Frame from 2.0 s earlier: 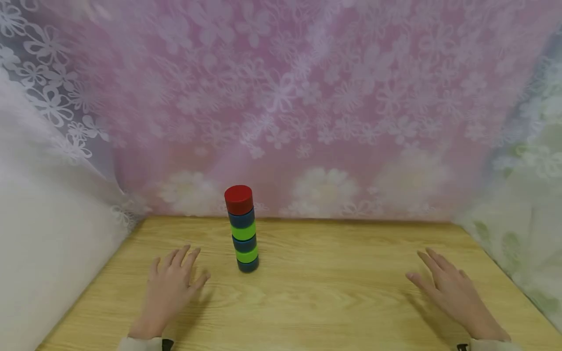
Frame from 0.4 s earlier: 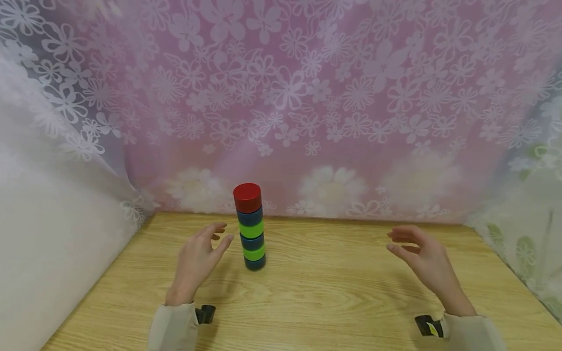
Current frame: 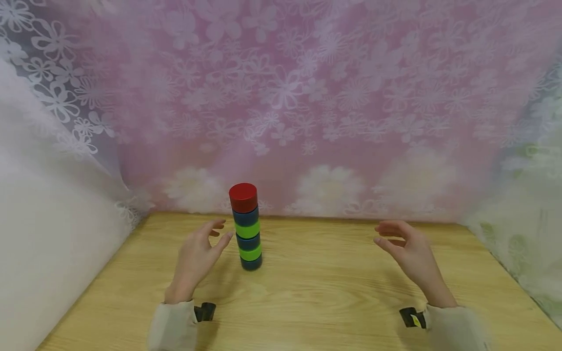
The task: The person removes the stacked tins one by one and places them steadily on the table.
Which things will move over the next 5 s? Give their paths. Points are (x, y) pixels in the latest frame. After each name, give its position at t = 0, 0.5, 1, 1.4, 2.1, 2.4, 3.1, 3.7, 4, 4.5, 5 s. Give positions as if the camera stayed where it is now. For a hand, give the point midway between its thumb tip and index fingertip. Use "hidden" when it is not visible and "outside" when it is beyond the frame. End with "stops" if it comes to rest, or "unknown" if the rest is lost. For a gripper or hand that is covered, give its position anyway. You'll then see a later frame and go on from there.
left hand: (237, 227) (242, 222) (244, 214) (246, 214) (248, 215) stops
right hand: (382, 230) (369, 224) (357, 218) (343, 213) (333, 212) (326, 210) (300, 206) (281, 203) (275, 200) (266, 199) (259, 195)

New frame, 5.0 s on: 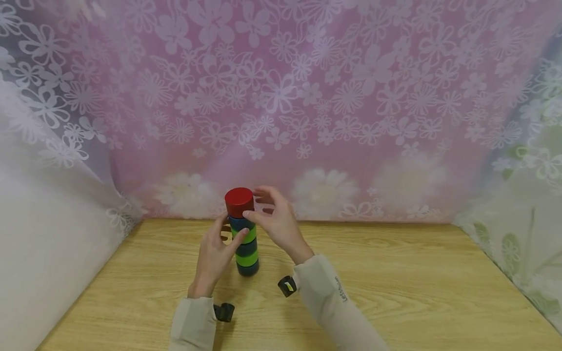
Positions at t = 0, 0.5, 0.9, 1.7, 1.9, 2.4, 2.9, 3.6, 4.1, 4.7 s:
red round tin: (240, 202) (240, 202) (245, 199) (258, 200) (261, 202) (266, 207) (272, 212) (281, 219) (289, 225) (296, 233)
right hand: (255, 200) (250, 199) (255, 197) (266, 201) (270, 203) (275, 207) (280, 213) (290, 220) (296, 226) (303, 235)

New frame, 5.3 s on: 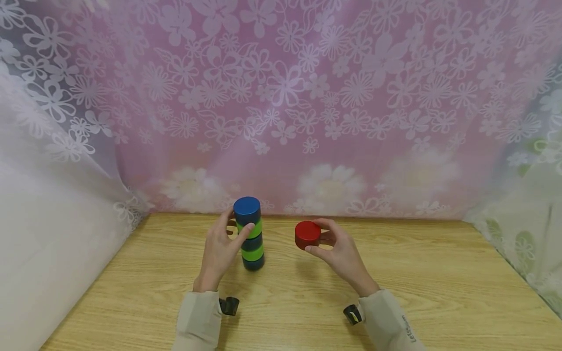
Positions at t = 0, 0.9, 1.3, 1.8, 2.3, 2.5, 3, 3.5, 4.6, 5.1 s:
red round tin: (307, 235) (315, 245) (315, 247) (315, 252) (314, 263) (312, 264) stops
left hand: (252, 215) (252, 215) (252, 215) (252, 215) (252, 215) (253, 215) (253, 215) (252, 215) (256, 223) (256, 226)
right hand: (314, 235) (321, 246) (322, 249) (322, 253) (322, 265) (321, 268) (322, 264) (318, 249) (307, 219) (297, 216)

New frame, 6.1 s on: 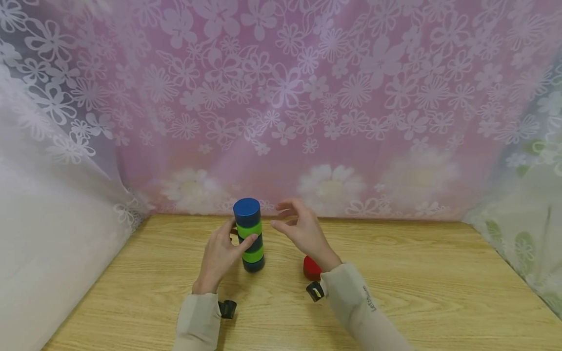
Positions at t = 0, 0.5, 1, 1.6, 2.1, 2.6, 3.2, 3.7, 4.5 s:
blue round tin: (248, 212) (248, 212) (248, 212) (248, 211) (255, 209) (264, 209) (276, 213) (286, 217) (301, 223)
right hand: (279, 213) (269, 212) (262, 211) (256, 209) (262, 208) (271, 209) (283, 214) (293, 218) (307, 224)

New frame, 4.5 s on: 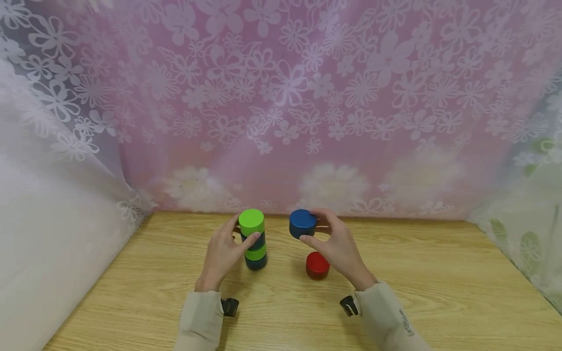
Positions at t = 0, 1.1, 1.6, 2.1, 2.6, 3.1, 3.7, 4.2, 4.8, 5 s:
blue round tin: (303, 223) (318, 234) (325, 237) (328, 245) (333, 248) (337, 254) (338, 260) (338, 267) stops
right hand: (309, 225) (326, 236) (334, 240) (337, 247) (342, 251) (346, 258) (349, 265) (348, 269) (343, 270) (344, 265)

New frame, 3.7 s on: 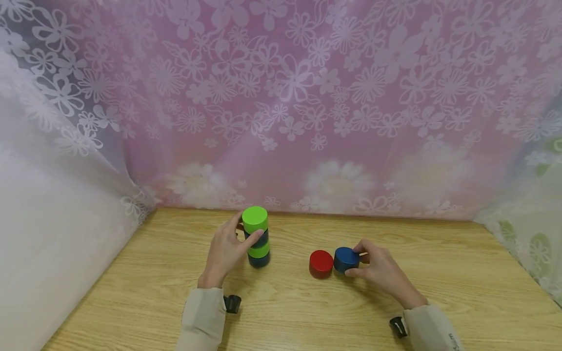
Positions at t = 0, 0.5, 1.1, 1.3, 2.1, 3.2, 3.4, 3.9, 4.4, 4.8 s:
left hand: (262, 220) (262, 220) (262, 220) (262, 221) (262, 221) (264, 233) stops
right hand: (353, 264) (352, 268) (348, 268) (349, 264) (344, 245) (317, 231) (311, 229) (303, 226) (293, 224) (284, 222)

